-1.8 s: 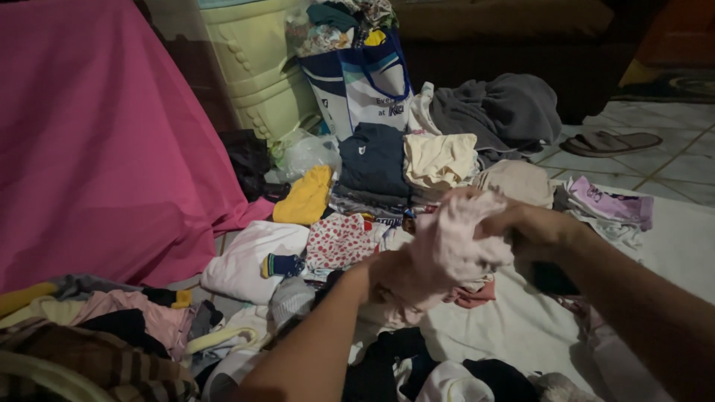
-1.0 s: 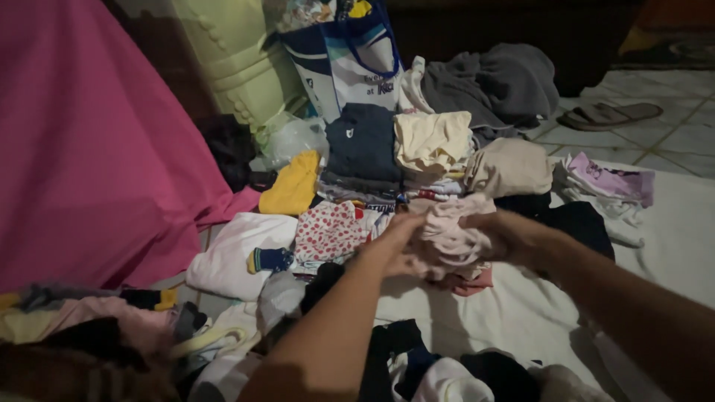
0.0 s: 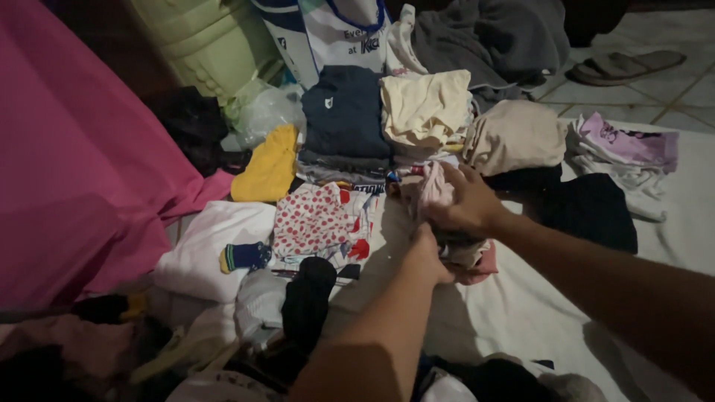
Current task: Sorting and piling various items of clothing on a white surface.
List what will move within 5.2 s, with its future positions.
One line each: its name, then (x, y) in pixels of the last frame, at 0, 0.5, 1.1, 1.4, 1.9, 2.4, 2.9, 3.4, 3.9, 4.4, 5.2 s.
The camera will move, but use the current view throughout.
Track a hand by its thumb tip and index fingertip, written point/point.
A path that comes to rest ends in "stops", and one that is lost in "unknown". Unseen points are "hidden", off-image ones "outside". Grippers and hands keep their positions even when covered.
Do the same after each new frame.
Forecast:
small crumpled pink garment: (433, 195) (437, 194) (428, 181) (417, 187) (414, 188) (438, 190) stops
folded white garment: (214, 248) (214, 248) (214, 248) (214, 248) (181, 249) (251, 177) (316, 217) (328, 222) (328, 222) (355, 213) (369, 228)
clothes stack with red-patterned top: (317, 223) (317, 223) (317, 223) (317, 223) (317, 223) (317, 223) (317, 223) (321, 248) (325, 273) (352, 269) (370, 285)
navy baby sock with yellow trim: (245, 257) (245, 257) (245, 257) (245, 257) (231, 269) (198, 311) stops
left hand: (424, 218)/(455, 228) (436, 219)/(452, 225) (356, 249)/(344, 222) (274, 272)/(262, 254) (184, 247)/(186, 239) (241, 203)/(244, 183) (308, 233)/(300, 250) (306, 222)/(279, 233) (303, 210)/(316, 225) (327, 213)/(326, 223) (325, 247)/(308, 256)
right hand: (431, 204)/(444, 164) (430, 221)/(440, 167) (415, 196)/(433, 145) (403, 209)/(407, 163) (390, 211)/(389, 180) (356, 210)/(355, 182) (380, 221)/(379, 198) (362, 232)/(360, 237) (344, 229)/(341, 246) (371, 229)/(368, 220) (422, 258)/(419, 256)

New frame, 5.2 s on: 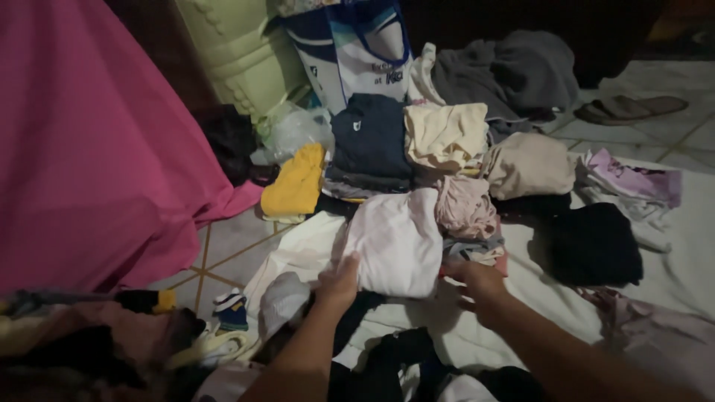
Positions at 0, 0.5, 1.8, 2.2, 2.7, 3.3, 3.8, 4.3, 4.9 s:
clothes stack with red-patterned top: (393, 297) (443, 285) stops
folded black garment: (594, 245) (594, 245) (544, 241) (539, 243) (552, 242) stops
left hand: (354, 257)/(334, 266) (382, 304)/(362, 292) (418, 312)/(403, 245) (420, 310)/(404, 243) (420, 309)/(404, 243) (419, 311)/(403, 243) (420, 309)/(404, 243) (420, 310)/(403, 242) (440, 261)/(425, 214)
right hand: (448, 271)/(444, 270) (507, 276)/(506, 269) (568, 238)/(562, 244) (562, 245)/(547, 246) (479, 216)/(493, 169) (491, 233)/(456, 213) (484, 259)/(448, 219) (498, 255)/(488, 199) (562, 245)/(552, 220)

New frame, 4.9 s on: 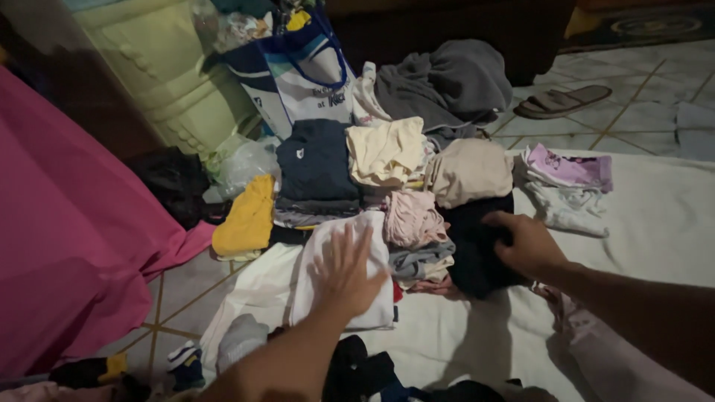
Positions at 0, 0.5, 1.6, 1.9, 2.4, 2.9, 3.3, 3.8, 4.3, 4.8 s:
white printed baby top: (569, 209) (569, 209) (555, 205) (559, 206) (545, 232) (562, 252) stops
lilac printed garment: (570, 169) (570, 169) (570, 169) (570, 169) (570, 169) (570, 169) (565, 166) (574, 173) (549, 189) (553, 199)
left hand: (385, 277)/(366, 231) (385, 255)/(373, 245) (383, 265)/(378, 239) (384, 263)/(379, 235) (383, 262)/(377, 235) (384, 262)/(378, 234) (381, 263)/(377, 243) (380, 262)/(374, 237) stops
right hand: (500, 244)/(488, 221) (530, 224)/(520, 206) (553, 237)/(544, 220) (557, 225)/(555, 220) (556, 267)/(550, 264) (557, 217)/(544, 202) (556, 206)/(549, 188) (549, 210)/(547, 198) (521, 227)/(525, 223) (526, 245)/(520, 229)

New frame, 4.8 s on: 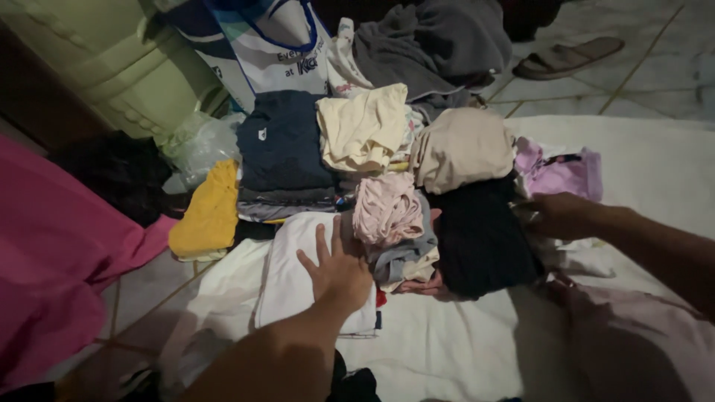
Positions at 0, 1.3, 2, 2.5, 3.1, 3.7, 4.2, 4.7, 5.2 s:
dusty pink folded bundle: (637, 341) (520, 377) outside outside outside outside outside outside outside
left hand: (363, 260)/(355, 230) (408, 306)/(416, 303) (352, 331)/(364, 299) (302, 318)/(338, 292) (308, 339)/(338, 310) (328, 324)/(364, 297) (338, 320)/(379, 299) (321, 322)/(358, 293) (370, 318)/(407, 295)
right hand: (529, 228)/(522, 210) (465, 282)/(467, 279) (452, 267)/(465, 297) (416, 319)/(385, 321) (424, 375)/(404, 358) (456, 342)/(425, 338) (442, 375)/(410, 345) (476, 340)/(439, 338) (487, 346)/(450, 322)

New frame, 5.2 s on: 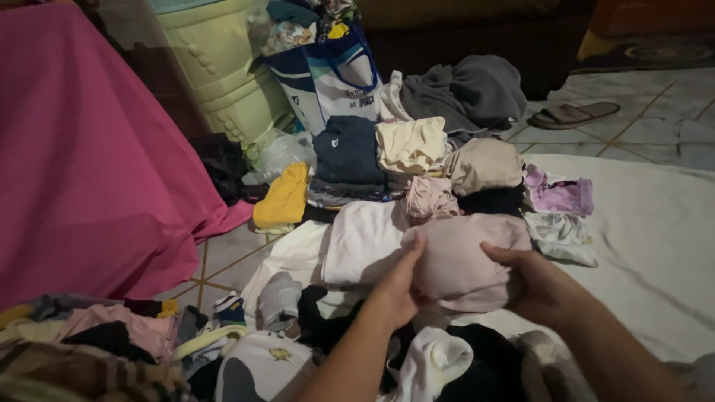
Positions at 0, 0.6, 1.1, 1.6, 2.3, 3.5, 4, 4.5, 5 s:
white printed baby top: (562, 238) (562, 238) (562, 238) (562, 238) (558, 230) (508, 216) (491, 218) stops
dusty pink folded bundle: (467, 262) (507, 226) (487, 251) (489, 250) (476, 242) (461, 262) (456, 265) (372, 240) (372, 219)
left hand: (417, 235)/(438, 238) (466, 217)/(482, 225) (456, 253)/(465, 253) (463, 256)/(451, 250) (450, 259)/(446, 253) (447, 260)/(438, 260) (413, 235)/(446, 248) (328, 211)/(350, 225) (362, 208)/(344, 203)
right hand: (487, 243)/(466, 245) (526, 233)/(506, 241) (507, 266)/(487, 275) (540, 239)/(512, 257) (563, 231)/(558, 241) (519, 243)/(520, 246) (484, 247)/(458, 257) (480, 269)/(470, 273) (468, 264)/(462, 271)

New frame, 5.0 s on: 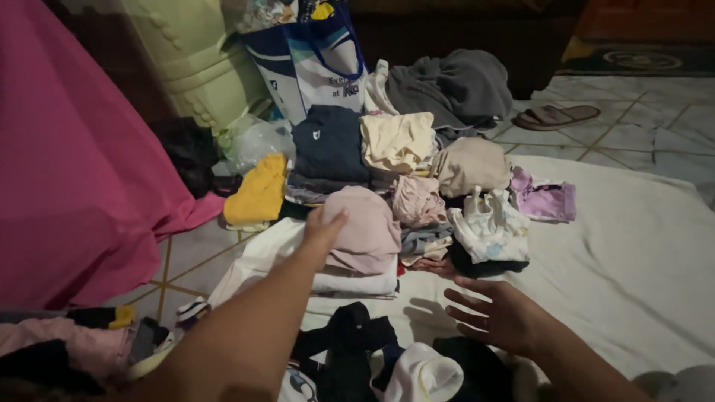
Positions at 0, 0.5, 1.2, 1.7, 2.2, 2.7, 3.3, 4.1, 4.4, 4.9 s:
dusty pink folded bundle: (360, 229) (359, 232) (315, 259) stops
white underwear: (425, 373) (416, 379) (439, 261) (452, 263) (423, 257) (416, 253) (412, 248) (420, 255) (408, 243) (423, 248)
left hand: (347, 211)/(328, 205) (346, 218)/(311, 204) (410, 254)/(401, 240) (447, 280)/(419, 234) (337, 229)/(343, 219) (277, 231)/(280, 227) (290, 213)/(292, 231) (418, 228)/(426, 231) (328, 187)/(338, 190) (300, 246)/(301, 247)
right hand: (462, 279)/(454, 285) (440, 387)/(415, 371) (441, 225)/(438, 227) (443, 224)/(443, 232) (502, 209)/(500, 202) (531, 205)/(534, 205) (522, 190)/(521, 201) (426, 209)/(418, 221) (479, 218)/(468, 192) (540, 215)/(535, 222)

